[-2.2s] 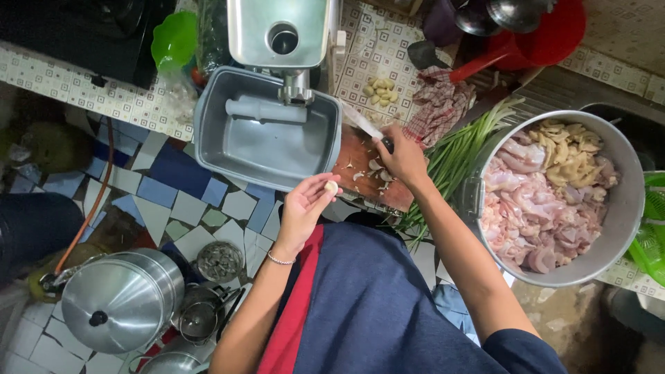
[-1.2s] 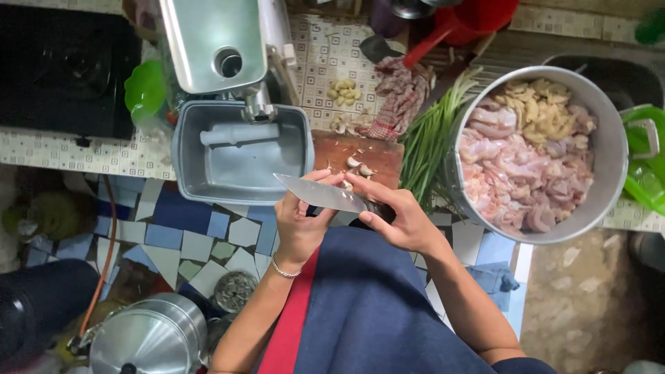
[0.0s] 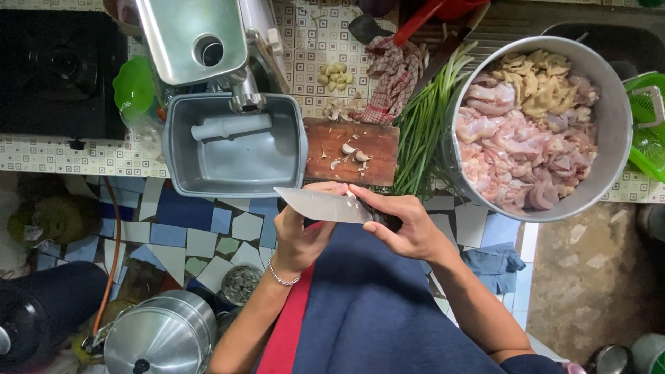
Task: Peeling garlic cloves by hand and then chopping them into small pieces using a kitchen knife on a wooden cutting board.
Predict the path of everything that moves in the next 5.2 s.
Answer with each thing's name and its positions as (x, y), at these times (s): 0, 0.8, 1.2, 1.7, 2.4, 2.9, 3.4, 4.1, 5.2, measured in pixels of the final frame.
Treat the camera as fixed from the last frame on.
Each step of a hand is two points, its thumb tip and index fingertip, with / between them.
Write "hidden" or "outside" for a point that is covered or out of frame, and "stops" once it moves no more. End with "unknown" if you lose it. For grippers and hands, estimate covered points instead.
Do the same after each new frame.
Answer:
kitchen knife with black handle: (335, 207) (367, 189) (323, 195) (324, 192) (325, 188) (324, 180) (322, 197) (330, 157) (328, 107)
garlic clove: (348, 193) (348, 184) (339, 179) (344, 178) (345, 169) (339, 160) (337, 178) hidden (286, 158)
left hand: (341, 207)/(329, 187) (346, 195)/(341, 174) (332, 188)/(325, 169) (336, 190)/(323, 172) (332, 174)/(336, 169) (337, 166)/(339, 147) (333, 184)/(340, 168) (331, 164)/(338, 151) (280, 159)/(285, 141)
right hand: (365, 226)/(357, 186) (380, 204)/(361, 178) (355, 220)/(351, 168) (359, 215)/(349, 166) (364, 210)/(356, 156) (365, 202)/(353, 152) (367, 218)/(351, 174) (360, 189)/(348, 163) (340, 122)/(345, 110)

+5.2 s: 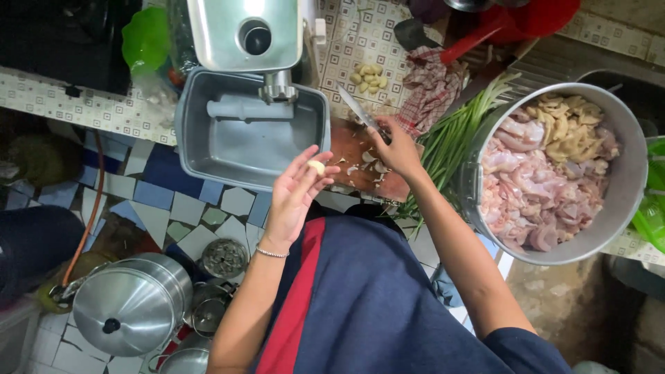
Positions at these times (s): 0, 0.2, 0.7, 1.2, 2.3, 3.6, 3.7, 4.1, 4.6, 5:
kitchen knife with black handle: (361, 112) (362, 114) (377, 138) (353, 218) (385, 117) (412, 191) (404, 191) (394, 176) (394, 175) (395, 190)
garlic clove: (316, 166) (319, 170) (328, 171) (353, 190) hidden (396, 63) stops
left hand: (311, 169)/(317, 148) (306, 173)/(324, 153) (327, 186)/(330, 149) (370, 224)/(371, 166) (350, 135)/(351, 123) (388, 178)/(393, 171) (384, 181)/(391, 172) (385, 177)/(389, 171) (384, 173)/(391, 168) (386, 174)/(394, 167)
right hand: (370, 131)/(377, 118) (371, 133)/(381, 116) (384, 171)/(389, 143) (384, 243)/(383, 203) (392, 138)/(403, 117) (411, 220)/(413, 217) (405, 216)/(409, 212) (395, 205)/(404, 206) (395, 204)/(403, 207) (395, 218)/(403, 222)

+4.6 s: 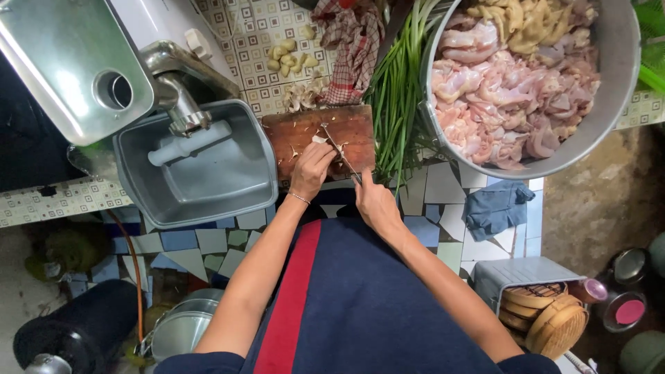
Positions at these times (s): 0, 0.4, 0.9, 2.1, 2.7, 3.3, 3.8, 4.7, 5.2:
kitchen knife with black handle: (342, 155) (353, 167) (347, 165) (295, 150) (264, 97) (251, 188) (300, 195) (341, 191) (338, 185)
garlic clove: (339, 151) hidden hidden (310, 180) (239, 166) (262, 169) (287, 169) (316, 169) (315, 163)
left hand: (329, 158)/(332, 150) (330, 159)/(333, 149) (337, 179)/(338, 171) (300, 194)/(293, 183) (231, 174)/(233, 160) (251, 183)/(257, 157) (303, 198)/(307, 178) (318, 179)/(318, 172) (316, 176)/(317, 168)
right hand: (354, 183)/(365, 182) (363, 194)/(374, 194) (376, 190)/(375, 190) (326, 188)/(304, 183) (286, 111)/(287, 93) (291, 200)/(268, 167) (334, 225)/(324, 193) (355, 213)/(364, 216) (352, 209)/(364, 214)

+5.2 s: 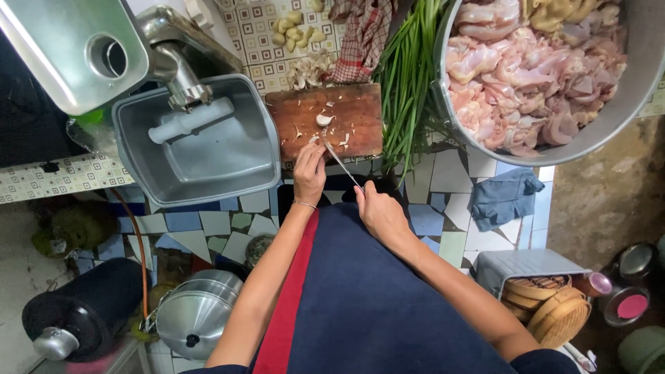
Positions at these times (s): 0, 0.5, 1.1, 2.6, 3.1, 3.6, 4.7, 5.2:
kitchen knife with black handle: (343, 166) (337, 154) (347, 122) (320, 197) (299, 206) (301, 154) (276, 92) (287, 92)
garlic clove: (320, 142) (317, 138) (326, 160) (319, 205) (317, 206) (309, 179) (262, 173) (265, 169)
left hand: (320, 156)/(322, 147) (324, 154)/(323, 148) (326, 165)/(321, 151) (313, 214)/(313, 202) (303, 217)/(303, 201) (312, 183)/(305, 165) (248, 175)/(263, 158) (251, 170)/(266, 155)
right hand: (356, 191)/(368, 197) (352, 176)/(363, 180) (339, 165)/(340, 156) (351, 229)/(333, 195) (335, 232)/(317, 191) (333, 197)/(323, 162) (296, 111)/(297, 69) (305, 115)/(299, 89)

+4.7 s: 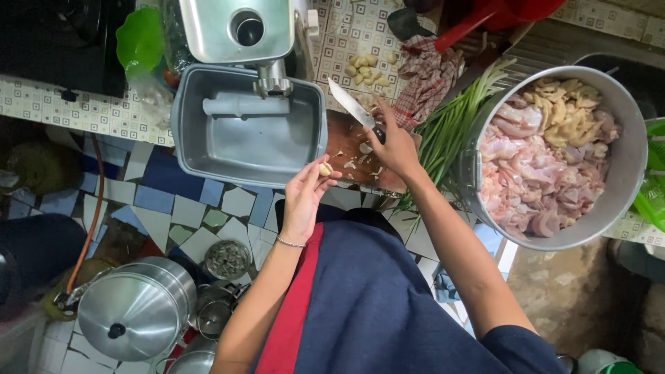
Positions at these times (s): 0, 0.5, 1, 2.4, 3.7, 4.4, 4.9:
kitchen knife with black handle: (355, 109) (363, 112) (354, 169) (409, 119) (389, 172) (388, 184) (384, 182)
garlic clove: (325, 169) (331, 166) (366, 166) hidden hidden hidden hidden
left hand: (315, 166)/(329, 157) (322, 162)/(334, 155) (353, 168)/(361, 158) (368, 62)/(373, 57) (370, 162)/(378, 155) stops
right hand: (366, 130)/(379, 98) (371, 136)/(372, 113) (376, 206)/(383, 162) (412, 148)/(431, 121) (390, 194)/(394, 197) (391, 209)/(399, 213) (387, 207)/(395, 213)

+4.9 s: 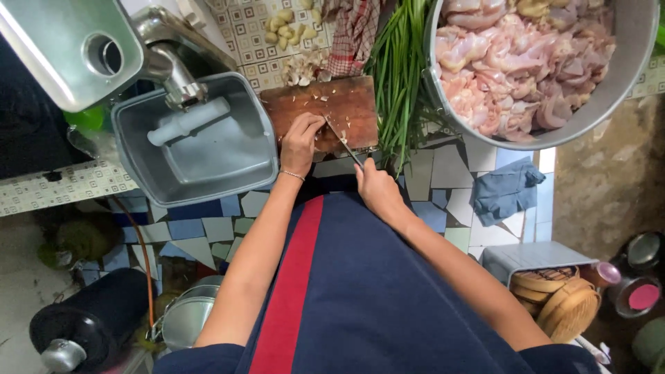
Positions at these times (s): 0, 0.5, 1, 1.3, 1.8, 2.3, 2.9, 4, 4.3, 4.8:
kitchen knife with black handle: (344, 143) (344, 142) (341, 146) (332, 131) (335, 130) (321, 121) (343, 157) (317, 163) (316, 166) (320, 148)
garlic clove: (322, 122) (321, 122) (320, 122) (320, 119) (323, 120) (331, 130) (328, 151) (327, 167) (326, 172) (318, 149)
left hand: (314, 130)/(322, 119) (321, 126)/(321, 119) (316, 127)/(317, 119) (316, 130)/(317, 121) (316, 125)/(317, 121) (323, 141)/(323, 132) (330, 166)/(321, 148) (323, 179)/(319, 164) (324, 184)/(320, 172) (309, 163)/(326, 153)
right hand: (356, 168)/(368, 170) (355, 165)/(366, 168) (352, 171)/(364, 175) (343, 157)/(356, 159) (348, 157)/(360, 161) (347, 155)/(346, 132) (353, 170)/(336, 145) (350, 201)/(333, 157) (354, 203)/(334, 164) (349, 180)/(327, 158)

